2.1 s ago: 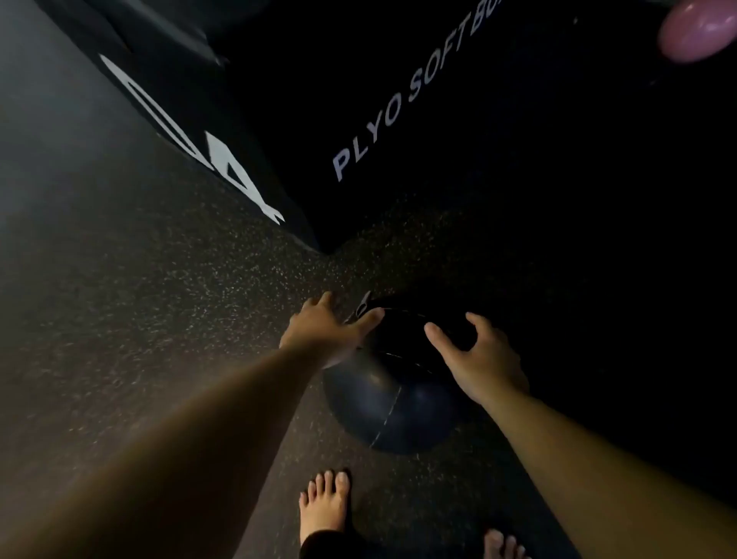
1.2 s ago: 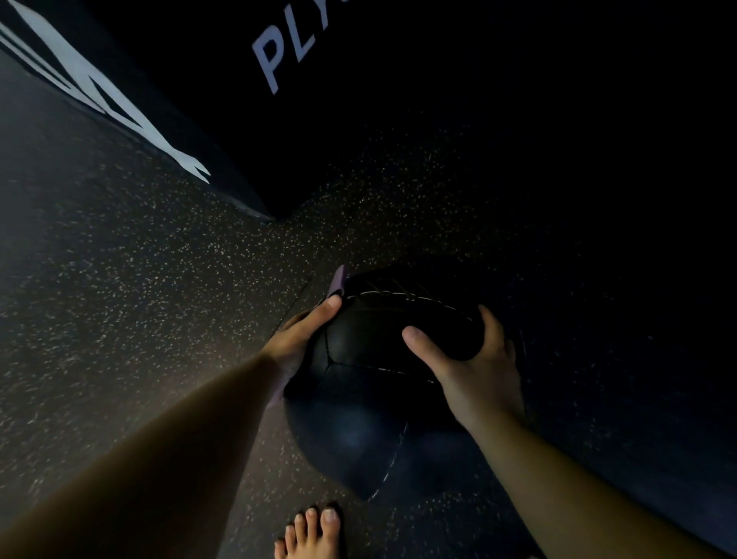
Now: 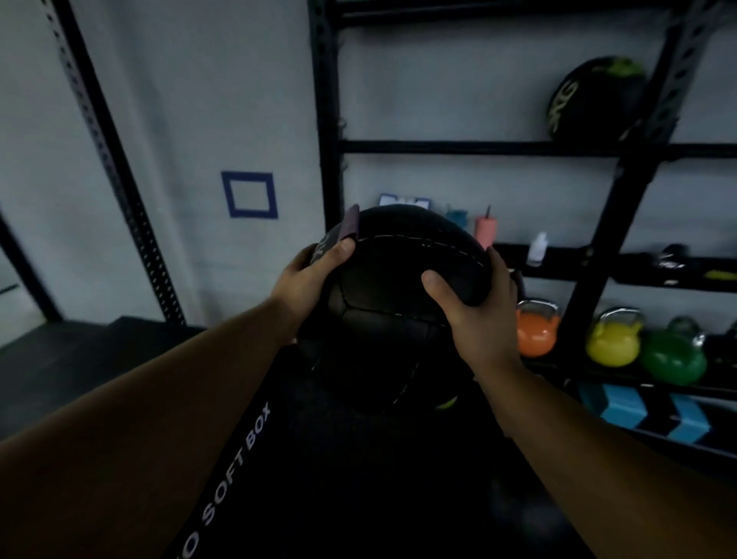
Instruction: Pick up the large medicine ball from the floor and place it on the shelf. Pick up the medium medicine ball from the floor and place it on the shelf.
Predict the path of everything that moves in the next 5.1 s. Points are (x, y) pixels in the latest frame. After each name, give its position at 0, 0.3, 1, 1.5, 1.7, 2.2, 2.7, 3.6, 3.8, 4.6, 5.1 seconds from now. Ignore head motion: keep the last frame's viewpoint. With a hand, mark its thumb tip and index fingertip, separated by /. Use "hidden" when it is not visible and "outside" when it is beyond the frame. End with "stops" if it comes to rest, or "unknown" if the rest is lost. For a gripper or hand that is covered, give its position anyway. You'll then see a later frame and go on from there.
black 2KG medicine ball with purple tab: (394, 307) (480, 189) outside outside outside outside outside outside outside outside outside
left hand: (356, 240)/(348, 243) (445, 114)/(430, 142) outside outside outside outside outside outside outside outside/(722, 96) (674, 262)/(652, 259)
right hand: (438, 272)/(485, 238) (540, 138)/(593, 128) outside outside outside outside outside outside outside outside (691, 260)/(701, 265)

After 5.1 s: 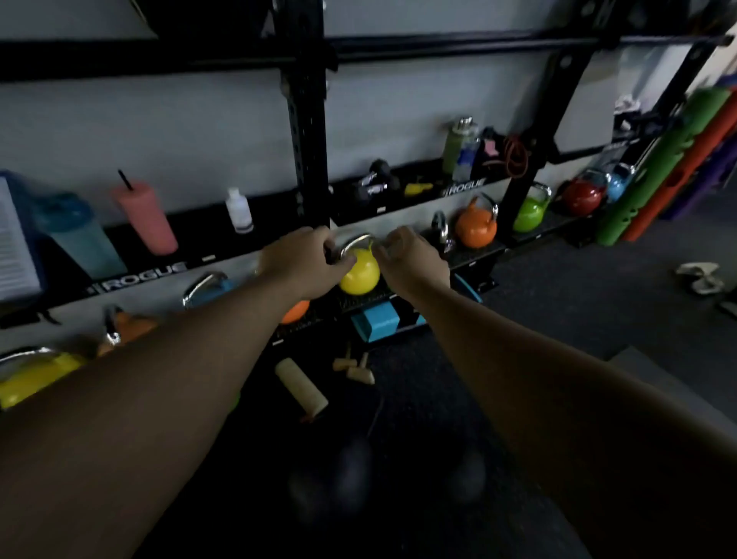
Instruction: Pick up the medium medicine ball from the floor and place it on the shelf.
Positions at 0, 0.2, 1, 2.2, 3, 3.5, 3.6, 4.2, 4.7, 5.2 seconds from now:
black 4KG medicine ball with orange tab: (328, 461) (328, 461) (328, 461) (359, 425) (508, 138) outside outside outside outside outside
left hand: (355, 258)/(333, 253) (359, 298)/(336, 291) (319, 421)/(300, 424) (336, 396)/(320, 395) (470, 60)/(448, 76) outside outside outside outside outside
right hand: (373, 245)/(386, 240) (377, 285)/(387, 280) (333, 433)/(354, 427) (373, 417)/(403, 407) (589, 90)/(616, 79) outside outside outside outside outside

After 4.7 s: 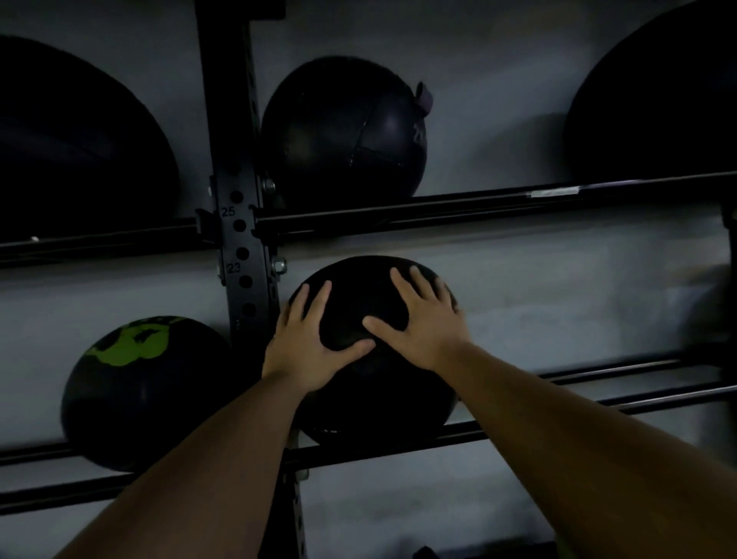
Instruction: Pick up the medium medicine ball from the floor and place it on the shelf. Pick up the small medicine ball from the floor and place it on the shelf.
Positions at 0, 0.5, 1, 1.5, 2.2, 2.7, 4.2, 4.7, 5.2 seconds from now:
small matte black medicine ball: hidden hidden hidden hidden hidden hidden hidden outside (622, 360)
left hand: (373, 338)/(325, 284) (431, 461)/(371, 444) outside unknown
right hand: (371, 320)/(396, 274) (487, 408)/(516, 426) outside unknown

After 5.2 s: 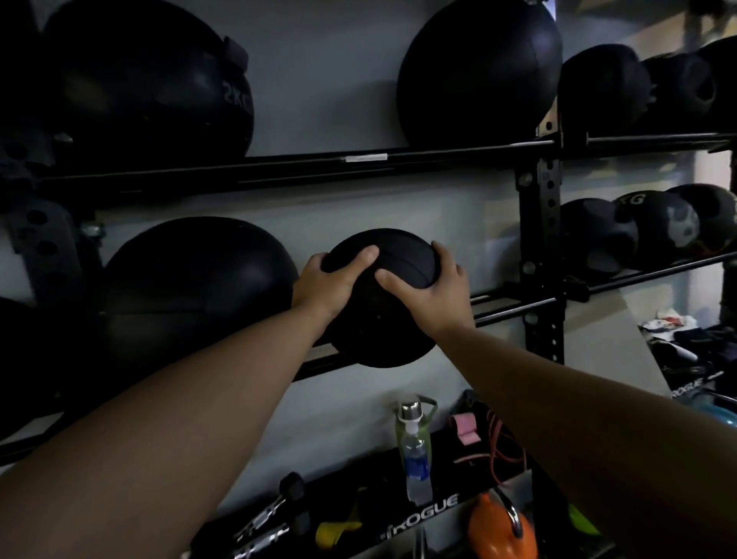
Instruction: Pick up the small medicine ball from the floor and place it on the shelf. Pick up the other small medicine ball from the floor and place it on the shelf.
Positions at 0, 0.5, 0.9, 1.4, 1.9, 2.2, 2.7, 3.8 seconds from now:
small matte black medicine ball: (382, 297) (348, 310) (343, 306) (354, 308) stops
left hand: (375, 244)/(343, 253) (382, 287)/(364, 264) (372, 271)/(351, 263) (392, 291)/(364, 284) (394, 342)/(365, 314) (598, 429)/(519, 366) unknown
right hand: (379, 272)/(429, 240) (351, 293)/(359, 268) (343, 275)/(348, 256) (377, 295)/(385, 274) (515, 342)/(537, 310) (736, 407)/outside unknown

